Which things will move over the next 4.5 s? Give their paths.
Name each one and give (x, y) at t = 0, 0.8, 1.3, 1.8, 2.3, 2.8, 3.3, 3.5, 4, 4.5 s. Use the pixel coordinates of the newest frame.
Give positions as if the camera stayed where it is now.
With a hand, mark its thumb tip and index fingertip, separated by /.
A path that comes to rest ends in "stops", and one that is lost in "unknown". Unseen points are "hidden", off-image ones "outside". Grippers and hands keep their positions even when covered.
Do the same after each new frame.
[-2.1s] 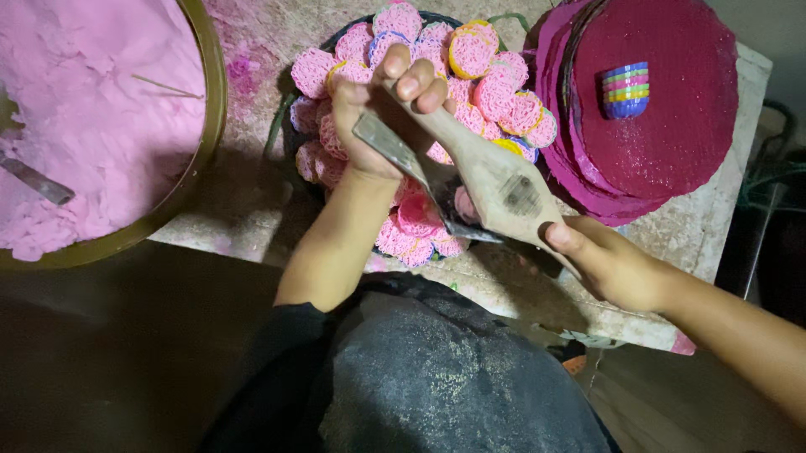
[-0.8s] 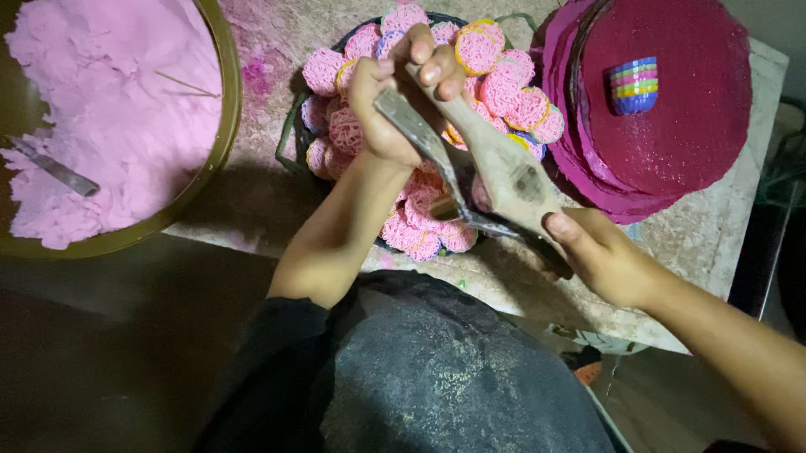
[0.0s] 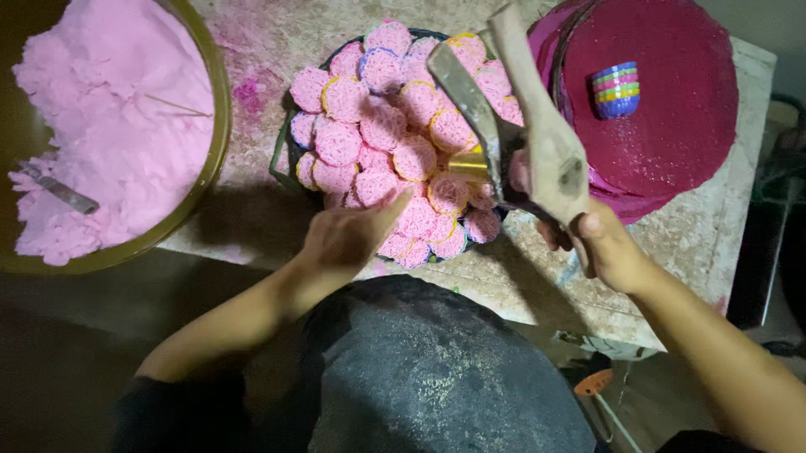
wooden dough press with brass nozzle: (539, 170) (528, 139) (518, 140) (511, 136) (534, 130) (564, 115) (714, 112) (675, 121) (667, 140) (667, 140)
left hand: (389, 226)/(401, 184) (406, 30)/(436, 53) (401, 30)/(430, 56) (400, 26)/(429, 52) (412, 14)/(447, 45) (479, 87)/(496, 99) (402, 211)/(414, 161) (354, 237)/(358, 205) (422, 285)/(443, 266) (500, 343)/(519, 338)
right hand: (595, 216)/(543, 224) (574, 154)/(568, 195) (558, 156)/(568, 204) (553, 153)/(563, 191) (571, 145)/(574, 161) (600, 143)/(594, 181) (680, 149)/(687, 168) (645, 154)/(678, 165) (600, 266)/(632, 263) (588, 346)/(608, 344)

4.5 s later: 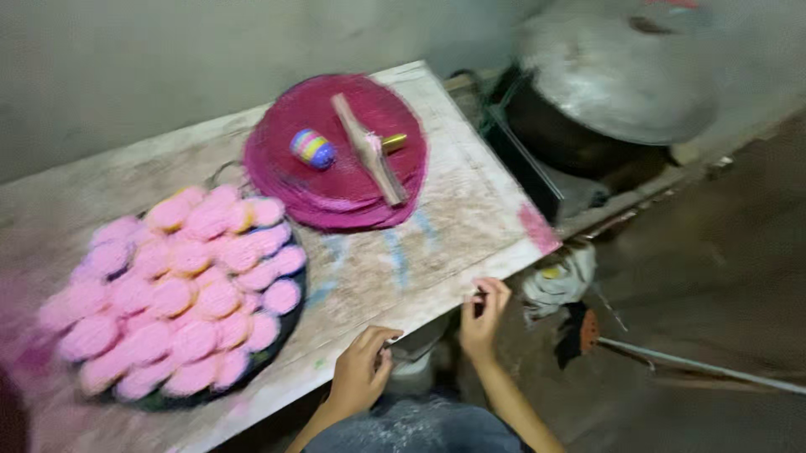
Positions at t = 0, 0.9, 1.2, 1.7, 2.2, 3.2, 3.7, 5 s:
green-stringed tray of pink cakes: hidden hidden hidden (584, 85) (584, 85) (584, 85) (584, 85) (619, 75)
metal wok lid with red handle: (620, 65) (620, 65) (583, 69) outside outside (682, 49) (697, 37) outside
left hand: (388, 352)/(398, 335) (438, 275)/(418, 255) (428, 275)/(414, 260) (491, 271)/(467, 274) (515, 258)/(496, 255) (530, 265)/(510, 265) (540, 213)/(521, 204) outside
right hand: (468, 296)/(475, 282) (627, 71)/(637, 46) (593, 3)/(599, 1) outside outside (679, 18)/(675, 32) (680, 21)/(669, 23) (747, 32)/(748, 23)

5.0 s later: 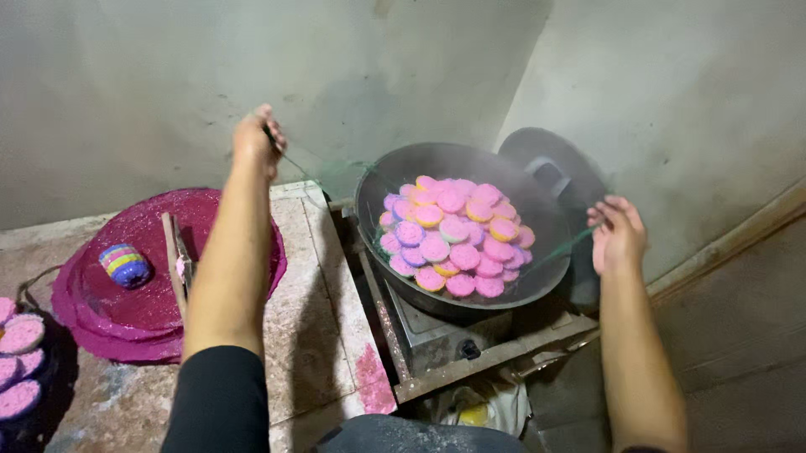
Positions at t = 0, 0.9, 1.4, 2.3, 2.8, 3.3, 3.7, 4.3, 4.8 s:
green-stringed tray of pink cakes: (456, 237) (453, 187) (284, 222) outside hidden hidden hidden hidden hidden
left hand: (268, 90)/(269, 107) outside outside unknown
right hand: (606, 205)/(608, 195) (632, 37)/(640, 14) outside outside outside unknown

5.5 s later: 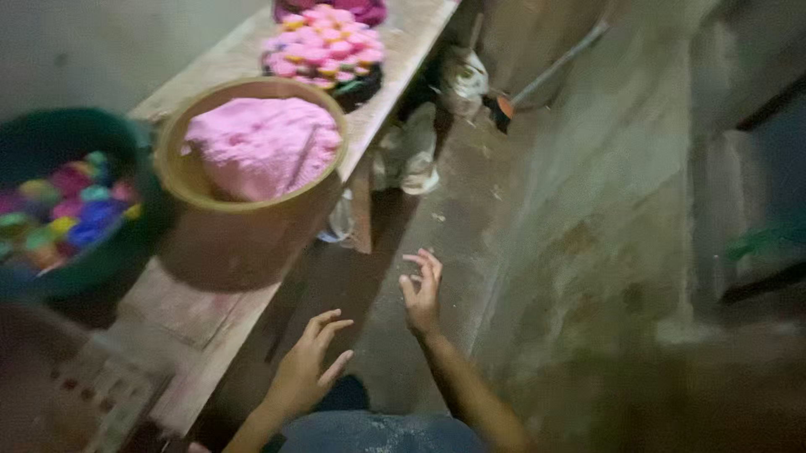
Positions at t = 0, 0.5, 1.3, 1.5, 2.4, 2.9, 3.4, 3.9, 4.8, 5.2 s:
dark string-handled tray of pink cakes: (322, 53) (322, 53) (322, 53) (322, 53) (322, 53) (322, 53) (318, 30) (328, 20) outside outside
left hand: (349, 358)/(348, 323) (426, 226)/(422, 206) (345, 124)/(339, 130) (328, 117)/(328, 123) (323, 141)/(318, 141) (317, 119)/(312, 119) (292, 93)/(282, 96) (278, 72)/(280, 74) outside outside
right hand: (405, 278)/(407, 260) (506, 189)/(505, 185) (407, 35)/(401, 38) (370, 18)/(365, 21) (265, 31)/(260, 28) (249, 6)/(249, 4) outside outside outside unknown

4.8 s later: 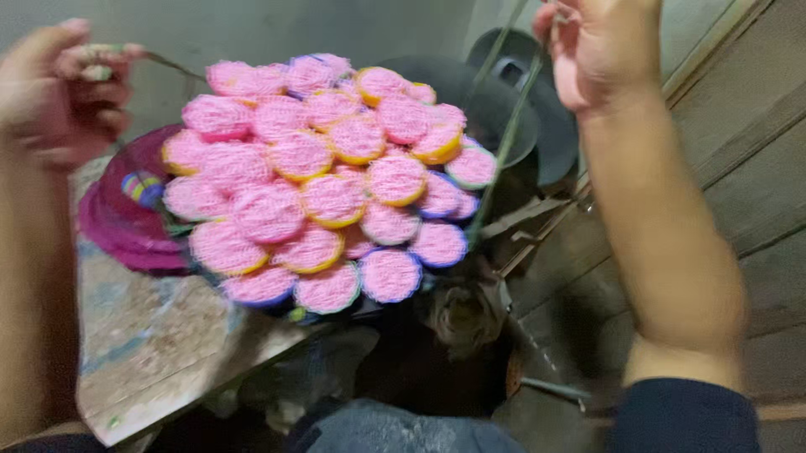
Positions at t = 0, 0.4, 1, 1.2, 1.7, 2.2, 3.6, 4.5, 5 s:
dark string-handled tray of pink cakes: (325, 186) (464, 118) (442, 115) (440, 127) (426, 146) (429, 143) hidden hidden hidden
metal wok lid with red handle: (535, 101) (535, 101) (535, 101) (535, 101) (535, 101) (535, 101) (445, 108) (437, 136) (436, 136)
left hand: (84, 26)/(138, 55) outside (382, 13)/(381, 49) (381, 30)/(380, 60) (365, 81)/(357, 90) (318, 183)/(311, 175) (439, 168)/(413, 145) (435, 181)/(423, 159) (418, 193)/(400, 172)

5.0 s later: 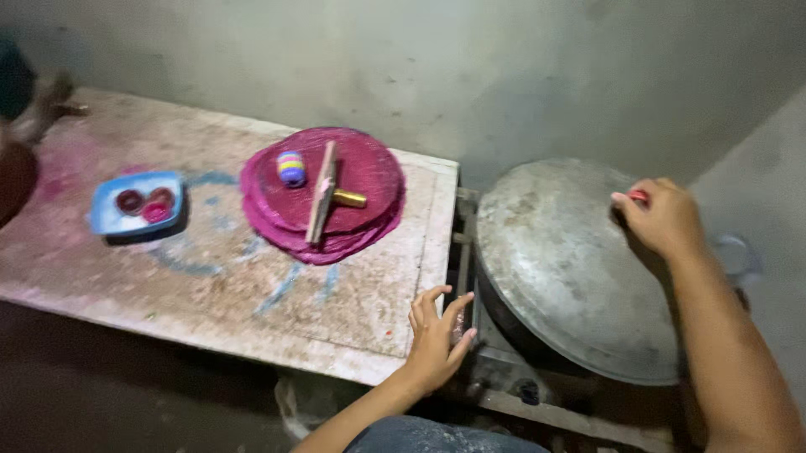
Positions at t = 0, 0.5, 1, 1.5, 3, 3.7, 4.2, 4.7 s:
metal wok lid with red handle: (589, 268) (568, 221) (568, 221) hidden hidden hidden hidden hidden
left hand: (471, 334)/(466, 297) (366, 418)/(350, 392) (265, 437)/(250, 410) outside outside outside outside outside
right hand: (615, 197)/(636, 194) (498, 328)/(506, 318) (330, 387)/(326, 378) (58, 422)/(51, 418) outside outside outside outside

